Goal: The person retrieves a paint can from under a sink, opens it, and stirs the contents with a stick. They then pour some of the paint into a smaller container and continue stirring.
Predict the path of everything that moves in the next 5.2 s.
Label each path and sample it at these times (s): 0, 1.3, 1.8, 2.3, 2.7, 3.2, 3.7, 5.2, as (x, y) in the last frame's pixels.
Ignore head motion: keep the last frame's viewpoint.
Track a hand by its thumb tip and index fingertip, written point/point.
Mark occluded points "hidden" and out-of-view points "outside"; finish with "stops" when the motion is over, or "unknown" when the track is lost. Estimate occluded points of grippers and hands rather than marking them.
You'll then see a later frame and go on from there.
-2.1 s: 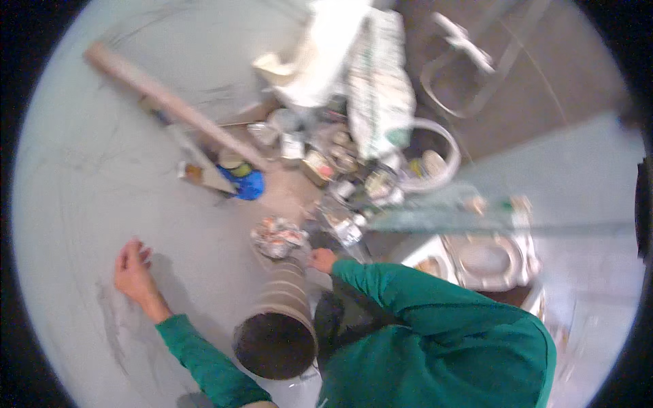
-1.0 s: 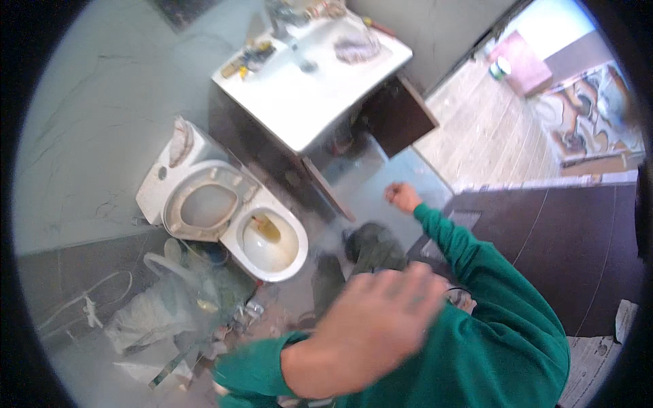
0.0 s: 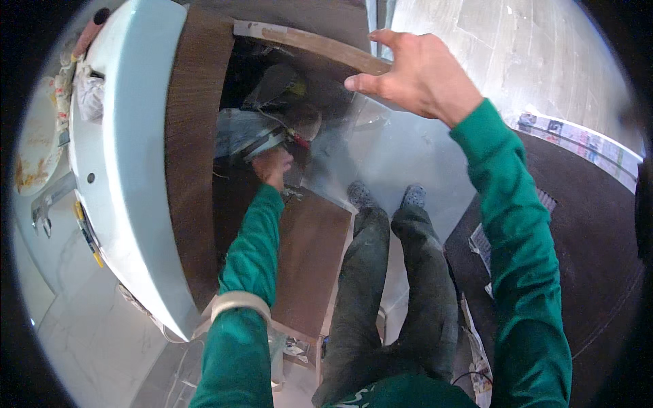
brown wooden cabinet door: (321, 69) (365, 54) (357, 56) (366, 52) (366, 48) (345, 46) (339, 47) (336, 50)
left hand: (277, 148)/(282, 148) (260, 154)/(249, 153) (241, 124)/(237, 129) (216, 143)/(213, 146) (232, 106)/(236, 109) (217, 90)/(215, 95) (219, 90)/(216, 95) (273, 136)/(271, 134)
right hand: (351, 83)/(381, 39) (389, 52)/outside (396, 48)/outside (405, 42)/outside (406, 42)/outside (388, 63)/(376, 4) (384, 72)/(369, 13) (378, 59)/(382, 9)

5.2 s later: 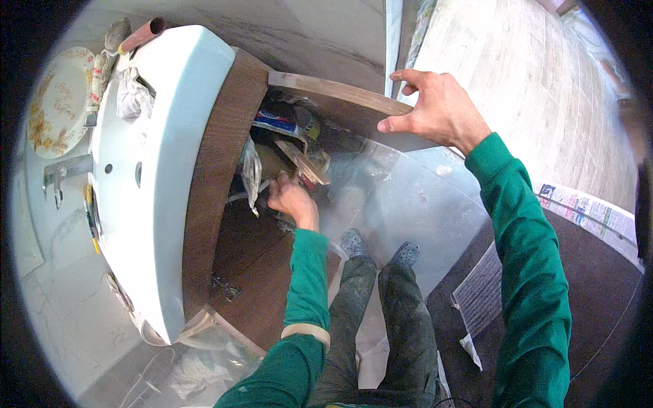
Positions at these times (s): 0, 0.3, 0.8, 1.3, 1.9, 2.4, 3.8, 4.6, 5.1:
cut-open rectangular metal paint can: (278, 153) (287, 165) (343, 203) (357, 232) (394, 235) (413, 261) (476, 276) (559, 246) hidden
wooden stirring stick: (300, 161) (321, 190) (352, 238) (357, 265) (370, 249) (389, 273) (445, 260) (531, 224) hidden
brown wooden cabinet door: (352, 110) (356, 111) (354, 111) (366, 128) (366, 128) (366, 128) (296, 158) stops
brown wooden cabinet door: (255, 275) (255, 275) (255, 275) (255, 275) (255, 275) (255, 275) (255, 275) (273, 277) hidden
left hand: (282, 174)/(281, 171) (299, 202)/(307, 207) (318, 231)/(318, 234) (329, 252)/(326, 251) (250, 190)/(253, 187) (236, 160)/(238, 158) (341, 257)/(324, 241) (300, 296)/(302, 286) (434, 190)/(407, 159)
right hand: (386, 126)/(398, 77) (384, 124)/(400, 77) (381, 120)/(395, 69) (377, 240)/(372, 203) (407, 259)/(409, 251) (440, 280)/(437, 278) (503, 298)/(499, 294) (588, 276)/(583, 271) unknown

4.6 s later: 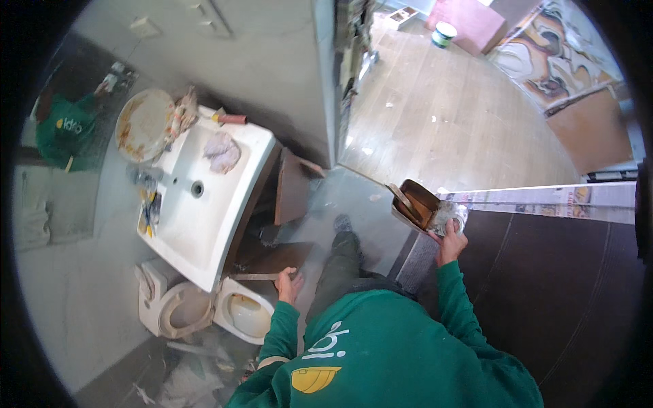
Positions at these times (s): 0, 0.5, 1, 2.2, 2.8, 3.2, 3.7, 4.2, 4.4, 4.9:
cut-open rectangular metal paint can: (424, 208) (465, 153) (469, 88) outside outside outside outside outside outside outside
wooden stirring stick: (404, 201) (426, 133) (437, 78) outside outside hidden hidden hidden hidden outside
left hand: (291, 267)/(289, 267) (348, 187)/(341, 180) (438, 80)/(421, 75) (451, 1)/outside outside outside outside outside outside outside
right hand: (450, 219)/(448, 218) (493, 170)/(490, 168) (491, 97)/(489, 98) outside outside outside outside outside outside outside

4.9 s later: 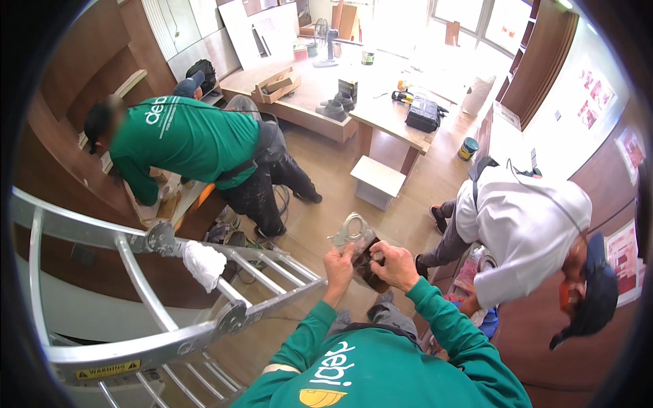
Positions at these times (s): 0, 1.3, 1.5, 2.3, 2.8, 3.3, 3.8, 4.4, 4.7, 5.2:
cut-open rectangular metal paint can: (362, 253) (352, 150) (363, 125) (394, 100) (389, 94) (390, 95) (389, 97) (390, 97) (390, 98) (391, 90)
wooden stirring stick: (373, 257) (373, 153) (373, 142) (405, 98) (397, 102) (399, 100) (398, 96) (397, 104) stops
left hand: (351, 243)/(354, 245) (338, 159)/(339, 161) (345, 131)/(345, 132) (386, 96)/(386, 97) (384, 89)/(384, 91) (383, 90)/(382, 92) (383, 92)/(381, 94) (383, 91)/(380, 95) (383, 92)/(381, 95) (377, 92)/(369, 96)
right hand: (372, 263)/(374, 248) (365, 171)/(360, 171) (378, 147)/(373, 147) (410, 98)/(412, 99) (396, 102)/(395, 100) (401, 100)/(399, 100) (400, 97)/(396, 96) (401, 106)/(398, 106) stops

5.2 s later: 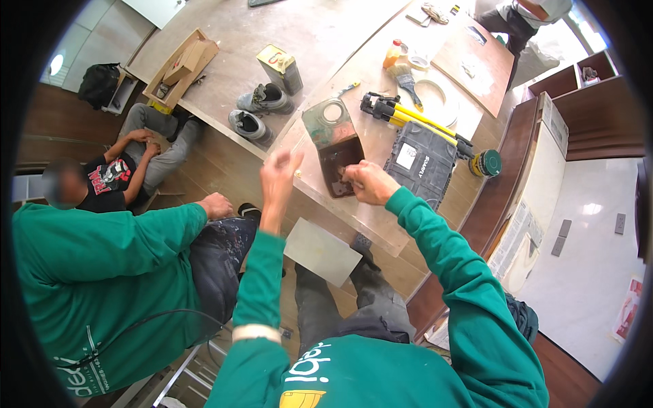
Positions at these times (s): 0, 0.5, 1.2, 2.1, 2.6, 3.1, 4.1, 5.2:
wooden stirring stick: (345, 175) (351, 182) (354, 171) (357, 186) (354, 165) (358, 176) (346, 159) (380, 163)
left hand: (300, 155)/(289, 152) (301, 336)/(301, 339) (320, 336)/(323, 337) (320, 342)/(322, 342) (321, 340)/(324, 340) (328, 338)/(332, 339) (335, 337)/(338, 337) (335, 339)/(340, 341)
right hand: (358, 184)/(347, 181) (364, 194)/(359, 191) (362, 174)/(353, 171) (371, 185)/(360, 187) (369, 171)/(359, 172) (369, 177)/(360, 179) (356, 159)/(349, 160) (390, 161)/(380, 152)

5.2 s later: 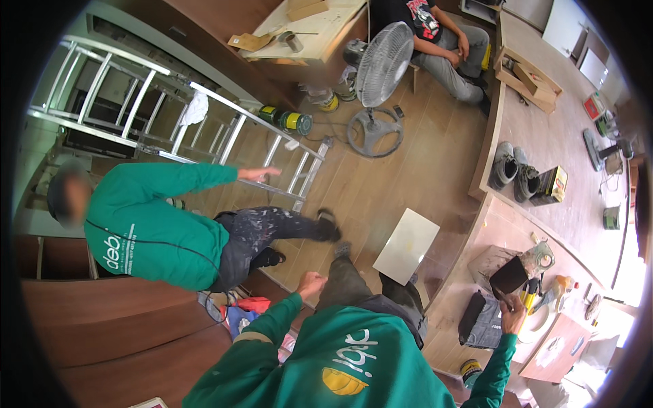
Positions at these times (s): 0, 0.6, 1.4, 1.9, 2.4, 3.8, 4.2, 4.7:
round yellow and black can with spout: (270, 114) (270, 114) (270, 114) (270, 114) (270, 114) (284, 112) (287, 115) (324, 139)
white rag: (195, 108) (195, 108) (195, 108) (195, 108) hidden (196, 110) (177, 113) (89, 60)
left hand: (327, 278)/(323, 282) (274, 224)/(273, 227) (186, 131)/(181, 132) (187, 142)/(185, 143) (191, 140)/(187, 139) (195, 137)/(190, 129) (182, 126)/(176, 123) (88, 73)/(81, 70)
right hand: (504, 304)/(510, 295) (534, 305)/(549, 303) (305, 137)/(308, 138) (288, 133)/(287, 132) (273, 127)/(277, 125) (286, 125)/(286, 114) (288, 134)/(291, 114) (319, 163)/(334, 140)

